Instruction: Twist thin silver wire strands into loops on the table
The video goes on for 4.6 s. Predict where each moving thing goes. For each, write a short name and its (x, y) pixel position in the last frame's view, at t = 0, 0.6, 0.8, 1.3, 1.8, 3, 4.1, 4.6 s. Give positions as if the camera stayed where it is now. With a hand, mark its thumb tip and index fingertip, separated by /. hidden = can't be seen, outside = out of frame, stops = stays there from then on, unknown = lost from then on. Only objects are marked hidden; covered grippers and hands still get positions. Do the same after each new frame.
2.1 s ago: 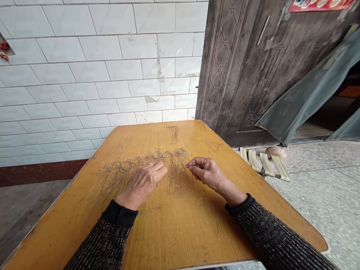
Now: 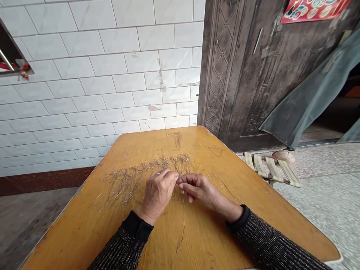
thin silver wire strand: (181, 184) (179, 186) (182, 184) (187, 179) (181, 182) (186, 179) (190, 182) (192, 180)
left hand: (175, 177)/(178, 180) (177, 179)/(179, 183) (178, 179)/(180, 183) (181, 181)/(186, 176) (175, 176)/(178, 178) (183, 183)/(186, 184) (188, 189)/(188, 195) (195, 190)/(194, 195)
right hand: (179, 185)/(179, 189) (181, 188)/(182, 197) (181, 182)/(186, 190) (183, 177)/(188, 179) (181, 179)/(185, 185) (183, 176)/(188, 180) (191, 177)/(195, 183) (193, 170)/(195, 177)

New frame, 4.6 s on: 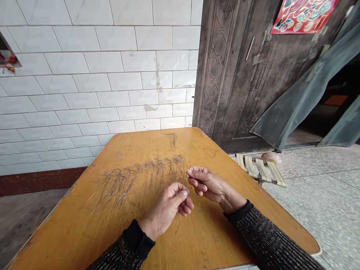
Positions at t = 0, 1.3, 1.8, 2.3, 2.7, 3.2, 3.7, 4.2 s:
thin silver wire strand: (187, 180) (198, 167) (199, 165) (199, 164) (202, 161) (193, 163) (181, 181) (179, 188)
left hand: (190, 190)/(188, 195) (191, 194)/(192, 197) (190, 202)/(195, 194) (184, 198)/(191, 198) (188, 196)/(192, 202) (185, 188)/(184, 191) (185, 184)/(187, 191) (178, 175)/(182, 176)
right hand: (188, 170)/(190, 178) (200, 160)/(203, 166) (199, 159)/(204, 166) (200, 159)/(203, 166) (204, 157)/(206, 163) (200, 155)/(193, 160) (178, 180)/(182, 186) (180, 200)/(184, 204)

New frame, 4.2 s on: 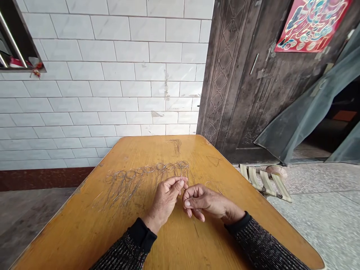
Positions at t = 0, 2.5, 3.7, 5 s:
thin silver wire strand: (184, 192) (209, 156) (196, 178) (189, 174)
left hand: (184, 179)/(187, 181) (210, 259)/(211, 265) (181, 186)/(182, 180) (181, 180)/(181, 184)
right hand: (185, 203)/(189, 208) (210, 156)/(210, 157) (199, 179)/(199, 181) (191, 172)/(190, 176)

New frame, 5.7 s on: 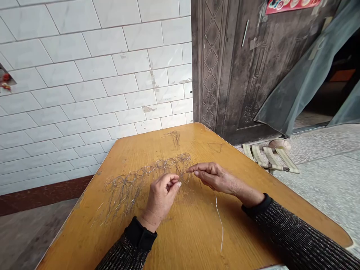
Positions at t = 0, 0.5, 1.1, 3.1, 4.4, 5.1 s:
thin silver wire strand: (188, 174) (190, 178) (188, 178) (178, 192) (181, 188) (191, 186)
left hand: (177, 184)/(179, 181) (178, 184)/(185, 185) (180, 186)/(182, 186) (172, 181)/(176, 182) (176, 185)/(180, 189) (188, 185)/(189, 188)
right hand: (194, 173)/(186, 175) (196, 177)/(191, 181) (193, 174)/(188, 178) (181, 199)/(187, 209) (178, 187)/(186, 197) (187, 171)/(189, 179)

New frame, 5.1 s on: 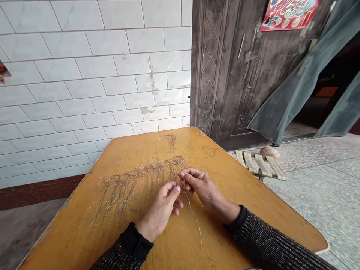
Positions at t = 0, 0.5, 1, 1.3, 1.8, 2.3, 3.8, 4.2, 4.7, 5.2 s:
thin silver wire strand: (183, 188) (180, 184) (181, 187) (180, 187) (181, 187) (182, 186) (184, 185) (189, 187) (192, 187) (194, 184)
left hand: (181, 187)/(182, 190) (183, 186)/(183, 192) (180, 189)/(184, 201) (181, 191)/(185, 203) (183, 186)/(188, 197) (185, 187)/(190, 198) (187, 191)/(192, 200) (191, 195)/(195, 202) (191, 197)/(197, 206) (191, 196)/(197, 206)
right hand: (180, 173)/(182, 181) (179, 174)/(180, 182) (180, 174)/(183, 185) (179, 174)/(183, 185) (180, 175)/(182, 182) (180, 176)/(180, 179) (184, 173)/(187, 179) (187, 168)/(191, 174) (191, 164)/(194, 168) (195, 161)/(198, 166)

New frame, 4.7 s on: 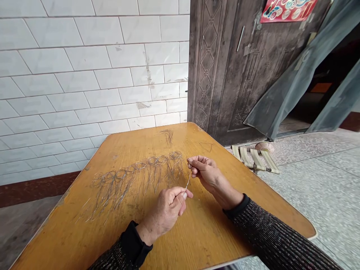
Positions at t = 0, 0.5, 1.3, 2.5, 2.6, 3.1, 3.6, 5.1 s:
thin silver wire strand: (188, 181) (191, 179) (193, 180) (179, 179) (178, 179) (170, 186) stops
left hand: (187, 191)/(193, 200) (187, 191)/(193, 200) (191, 198)/(193, 208) (182, 186)/(185, 194) (179, 184)/(183, 188) (166, 173)/(169, 171) (164, 173)/(167, 172) (164, 176)/(163, 180)
right hand: (188, 159)/(190, 164) (191, 156)/(194, 161) (194, 155)/(197, 158) (176, 174)/(175, 176) (175, 175)/(177, 181) (169, 195)/(169, 203) (170, 194)/(169, 202) (171, 188)/(176, 197)

